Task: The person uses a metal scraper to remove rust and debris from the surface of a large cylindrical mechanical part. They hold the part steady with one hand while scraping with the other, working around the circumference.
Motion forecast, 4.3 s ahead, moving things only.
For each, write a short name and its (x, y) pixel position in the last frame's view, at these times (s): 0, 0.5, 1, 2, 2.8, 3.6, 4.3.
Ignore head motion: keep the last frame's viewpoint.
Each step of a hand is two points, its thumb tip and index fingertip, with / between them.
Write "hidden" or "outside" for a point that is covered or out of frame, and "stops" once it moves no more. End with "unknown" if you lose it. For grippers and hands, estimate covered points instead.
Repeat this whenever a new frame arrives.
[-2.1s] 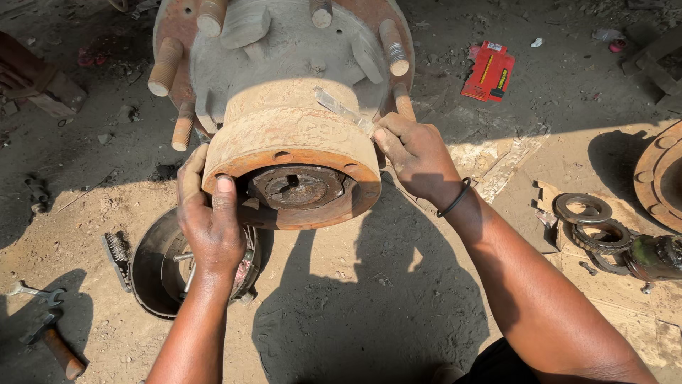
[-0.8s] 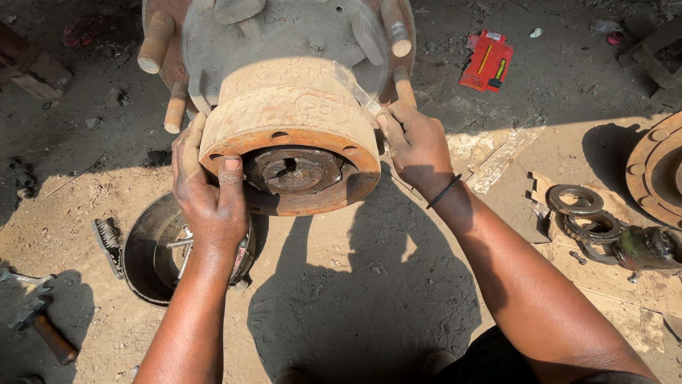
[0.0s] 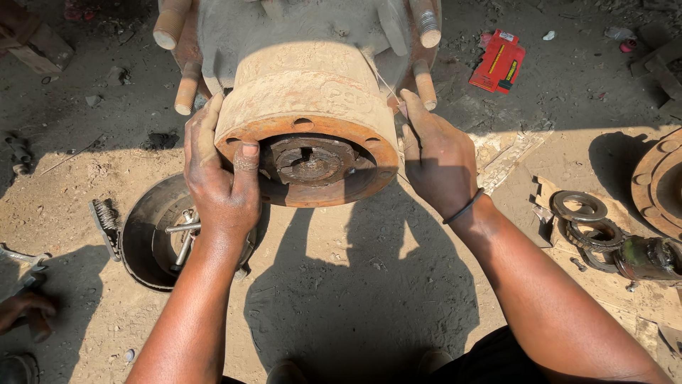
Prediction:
knife-like metal scraper with purple handle: (392, 94) (390, 95) (391, 89) (385, 79) (386, 62) (382, 72) (390, 73)
right hand: (403, 128)/(407, 89) (394, 118)/(390, 79) (394, 115)/(392, 76) (401, 104)/(405, 77) (405, 91)/(401, 64) (395, 93)/(396, 63) (408, 101)/(406, 76)

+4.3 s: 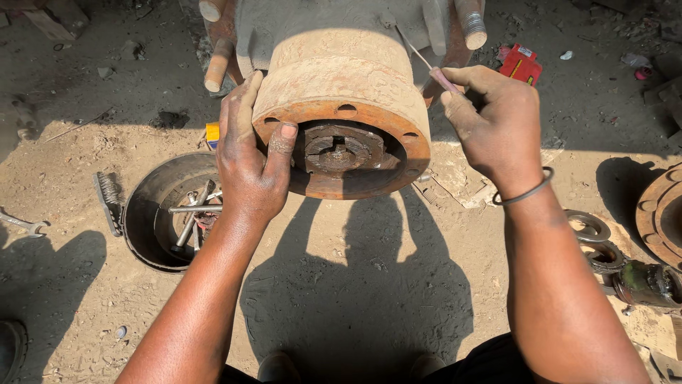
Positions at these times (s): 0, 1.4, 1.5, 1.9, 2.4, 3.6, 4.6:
knife-like metal scraper with purple handle: (432, 69) (448, 75) (431, 83) (443, 77) (442, 78) (438, 75) (427, 90)
right hand: (446, 99)/(447, 75) (457, 105)/(460, 79) (452, 110)/(456, 87) (454, 97)/(460, 77) (452, 105)/(456, 85) (443, 107)/(447, 89) (433, 105)/(434, 84)

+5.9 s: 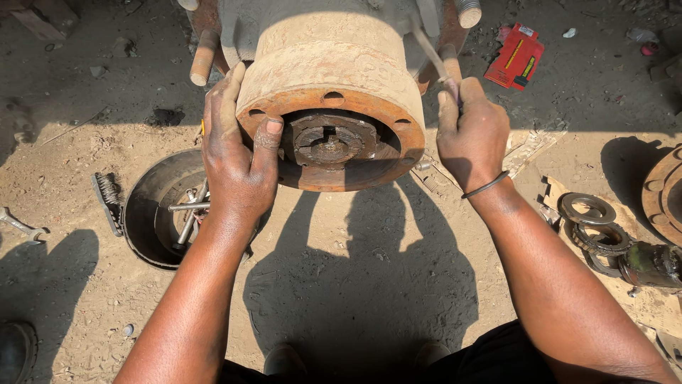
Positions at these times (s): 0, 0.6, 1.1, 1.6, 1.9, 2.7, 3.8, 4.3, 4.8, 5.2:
left hand: (279, 121)/(238, 79) (276, 119)/(237, 80) (277, 123)/(239, 76) (291, 122)/(247, 65) (282, 120)/(249, 72) stops
right hand: (446, 88)/(459, 96) (444, 96)/(455, 100) (445, 86)/(464, 76) (448, 84)/(453, 68) (452, 80)/(456, 76) (441, 72)/(448, 82) (453, 84)/(451, 72) (455, 83)/(457, 70) (457, 93)/(451, 72) (467, 89)/(461, 73)

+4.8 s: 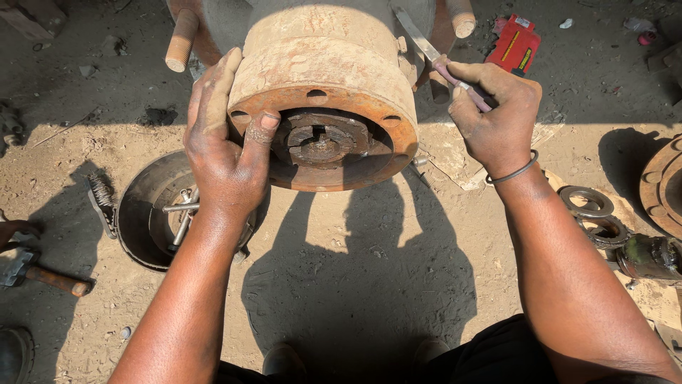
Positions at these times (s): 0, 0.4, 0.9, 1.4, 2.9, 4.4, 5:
knife-like metal scraper with purple handle: (440, 62) (445, 57) (449, 69) (463, 59) (449, 78) (428, 95) (426, 111)
right hand: (456, 87)/(449, 65) (465, 83)/(459, 66) (475, 84)/(470, 71) (490, 73)/(480, 68) (466, 89)/(467, 76) (429, 113)/(444, 113) (421, 122)/(435, 118)

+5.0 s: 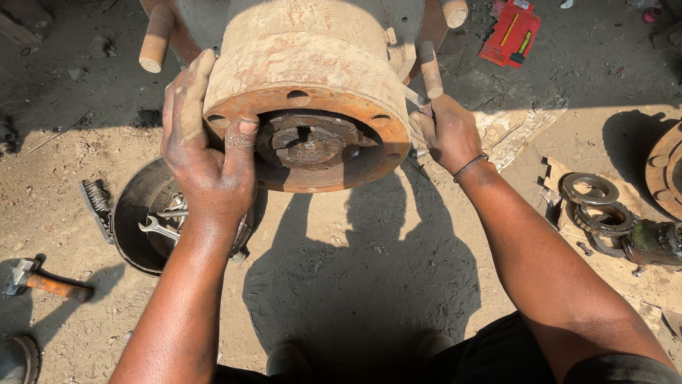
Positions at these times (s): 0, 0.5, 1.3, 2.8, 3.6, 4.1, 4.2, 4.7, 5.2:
knife-like metal scraper with purple handle: (421, 103) (416, 89) (418, 108) (420, 91) (415, 107) (404, 105) (387, 181) (405, 106) (391, 183)
right hand: (417, 115)/(431, 110) (419, 106)/(430, 97) (417, 117)/(427, 112) (411, 106)/(416, 99) (393, 145)/(386, 155) (388, 151)/(373, 156) (385, 154)/(373, 161) (400, 149)/(387, 156) (393, 146)/(378, 153)

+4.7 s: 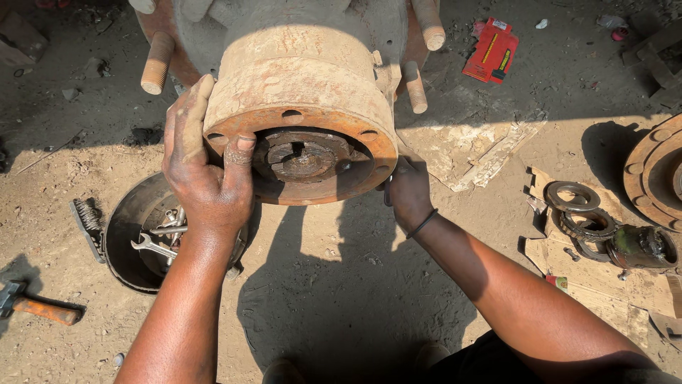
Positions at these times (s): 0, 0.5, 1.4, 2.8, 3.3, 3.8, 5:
knife-like metal scraper with purple handle: (393, 119) (383, 192) (387, 151) (389, 142) (397, 114) (391, 114) (376, 95)
left hand: (251, 129)/(210, 91) (252, 125)/(208, 87) (252, 127)/(211, 89) (250, 130)/(209, 93) (245, 132)/(204, 97) (239, 132)/(200, 100) (227, 161)/(200, 134)
right hand: (390, 159)/(377, 167) (383, 157)/(369, 164) (379, 149)/(364, 160) (379, 148)/(369, 155) (385, 144)/(373, 149) (387, 136)/(385, 137) (397, 126)/(393, 96)

